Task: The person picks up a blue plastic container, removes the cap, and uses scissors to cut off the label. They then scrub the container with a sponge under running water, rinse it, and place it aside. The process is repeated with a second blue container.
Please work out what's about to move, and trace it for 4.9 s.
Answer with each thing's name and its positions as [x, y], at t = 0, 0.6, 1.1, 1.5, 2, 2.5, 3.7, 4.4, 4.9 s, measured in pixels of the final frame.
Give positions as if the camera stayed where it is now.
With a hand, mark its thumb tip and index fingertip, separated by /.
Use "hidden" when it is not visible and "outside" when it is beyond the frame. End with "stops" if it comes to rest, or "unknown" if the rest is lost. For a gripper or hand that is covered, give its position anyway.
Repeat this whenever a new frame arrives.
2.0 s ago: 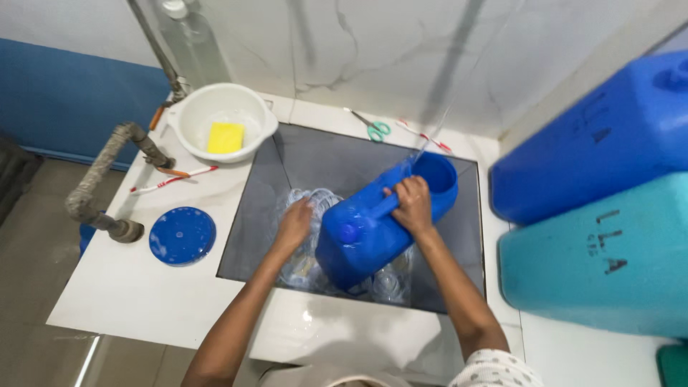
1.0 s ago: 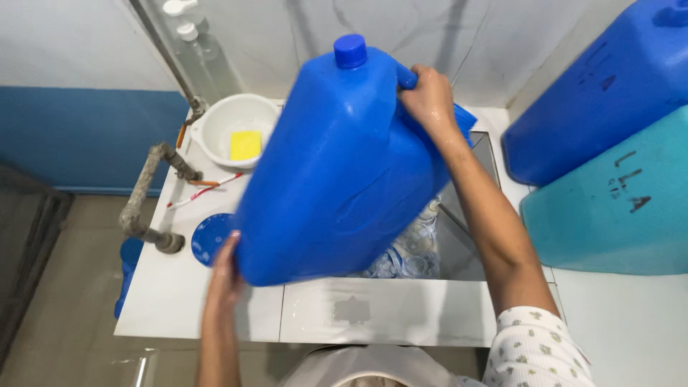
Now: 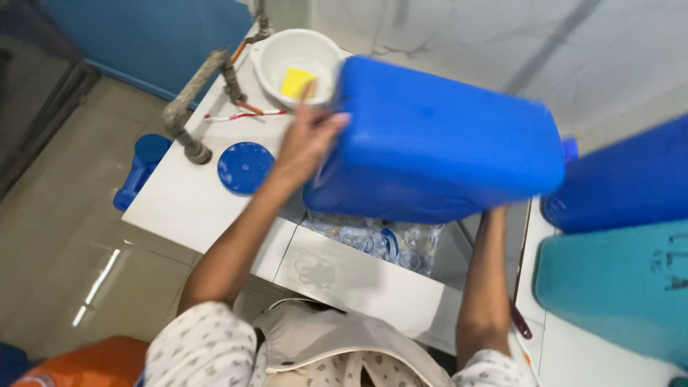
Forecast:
blue plastic jerrycan: [435, 145] [526, 165] [520, 170] [502, 169] [498, 181] [506, 184] [462, 159] [423, 222] [367, 212]
round blue lid: [245, 168] [245, 168] [245, 168] [245, 168] [245, 168] [245, 168] [245, 168] [282, 143] [391, 137]
left hand: [347, 121]/[313, 82] [251, 86]/[242, 88] [245, 89]/[235, 88] [219, 64]/[226, 71] [228, 68]/[234, 75] [238, 73]/[232, 72] [337, 156]/[325, 126] [295, 150]/[271, 109] [378, 119]/[384, 128]
right hand: [488, 147]/[485, 149] [440, 173]/[433, 173] [436, 176]/[430, 174] [439, 187]/[432, 184] [438, 190]/[433, 185] [437, 192]/[432, 185] [482, 205]/[479, 195] [425, 223]/[431, 210] [432, 175]/[429, 168]

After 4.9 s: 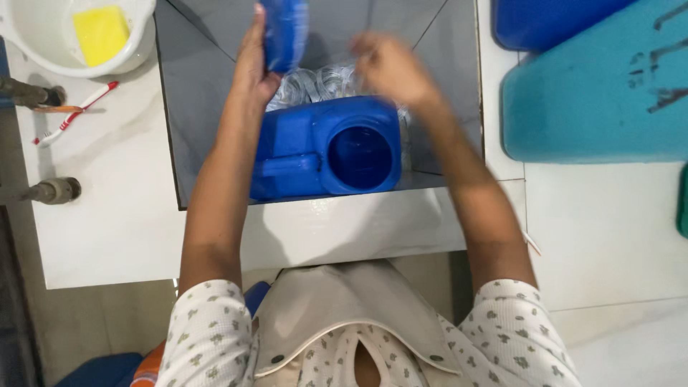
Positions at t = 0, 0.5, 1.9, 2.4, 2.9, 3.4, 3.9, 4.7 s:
blue plastic jerrycan: [326, 148] [326, 148] [308, 149] [330, 137] [332, 133] [328, 130] [331, 136] [340, 123]
round blue lid: [284, 32] [374, 47] outside [372, 29] [384, 15] outside outside [452, 11]
left hand: [253, 14]/[273, 18] [381, 4]/[386, 7] [290, 168]/[282, 147] [309, 150]/[302, 136] [311, 149]/[302, 133] [313, 146]/[307, 130] [317, 148]/[312, 133] [329, 132]/[319, 118]

